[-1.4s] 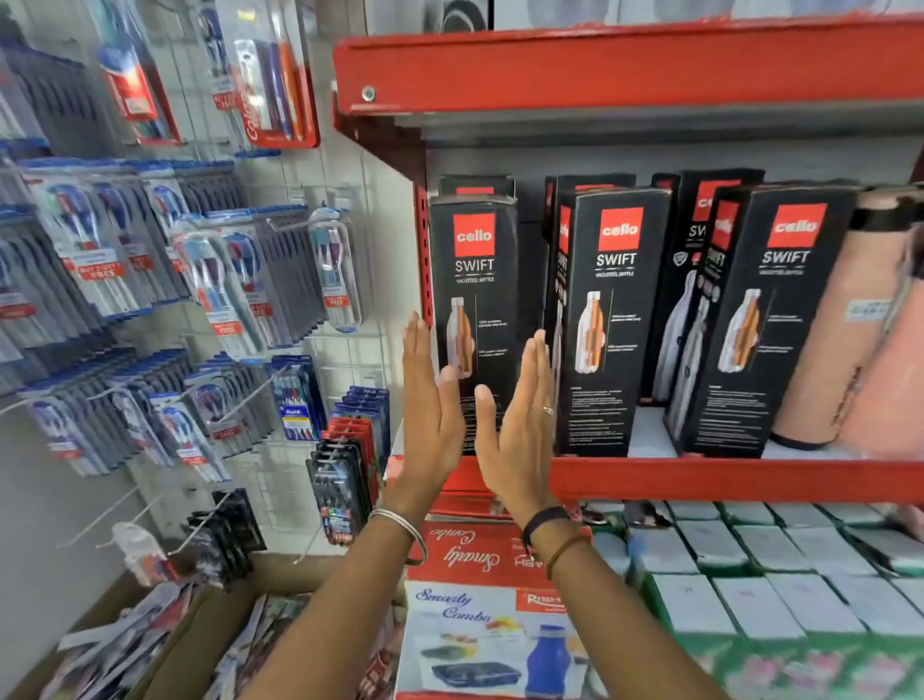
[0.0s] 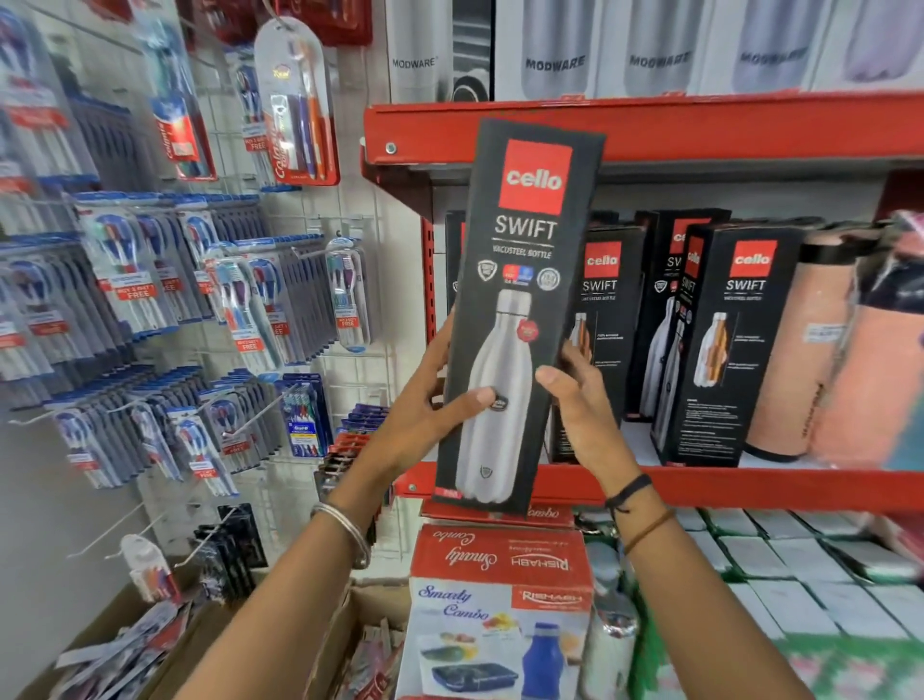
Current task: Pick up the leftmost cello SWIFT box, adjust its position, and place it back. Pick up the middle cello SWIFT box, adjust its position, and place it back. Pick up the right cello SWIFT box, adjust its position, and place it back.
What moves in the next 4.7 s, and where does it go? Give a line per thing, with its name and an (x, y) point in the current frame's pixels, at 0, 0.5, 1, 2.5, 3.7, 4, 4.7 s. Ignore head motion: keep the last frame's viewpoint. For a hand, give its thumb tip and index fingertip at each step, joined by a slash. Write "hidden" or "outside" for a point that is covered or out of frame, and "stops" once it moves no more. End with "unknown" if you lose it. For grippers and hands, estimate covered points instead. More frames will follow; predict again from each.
black cello SWIFT bottle box: (517, 318) (480, 327) (473, 343) stops
black cello SWIFT bottle box: (605, 332) (605, 332) (605, 332) (625, 297) (586, 342) stops
black cello SWIFT bottle box: (728, 346) (728, 346) (728, 346) (728, 346) (728, 346) (728, 346) (763, 311)
left hand: (495, 391)/(469, 313) (467, 380)/(439, 324) (466, 378)/(445, 334) (587, 355)/(583, 321) (560, 382)/(548, 341) (683, 374)/(676, 343) (688, 359)/(662, 319)
right hand: (527, 373)/(529, 329) (490, 371)/(506, 332) (487, 376)/(504, 343) (635, 378)/(667, 307) (624, 393)/(628, 364) (711, 376)/(777, 347) (720, 400)/(806, 340)

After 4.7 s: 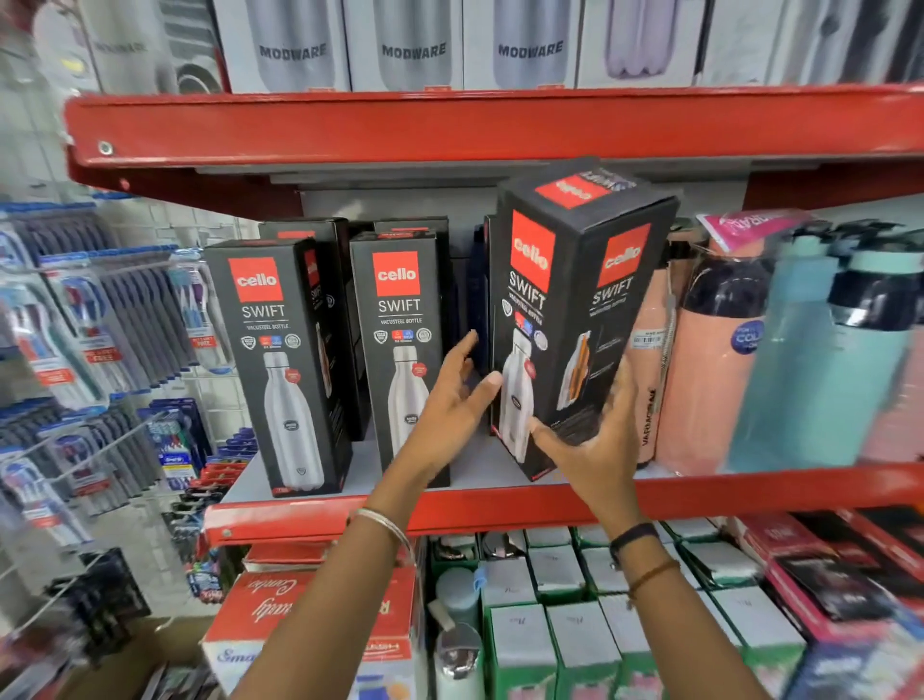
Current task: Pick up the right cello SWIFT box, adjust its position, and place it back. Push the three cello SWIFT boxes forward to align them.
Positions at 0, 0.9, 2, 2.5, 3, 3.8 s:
black cello SWIFT bottle box: (570, 320) (538, 356) (549, 355) stops
left hand: (495, 375)/(478, 332) (514, 396)/(500, 358) (503, 418)/(503, 391) (372, 415)/(359, 389) (336, 417)/(366, 385) (178, 427)/(213, 396)
right hand: (526, 419)/(611, 349) (553, 397)/(563, 357) (579, 433)/(582, 412) (476, 451)/(473, 419) (476, 426)/(458, 415) (310, 459)/(330, 424)

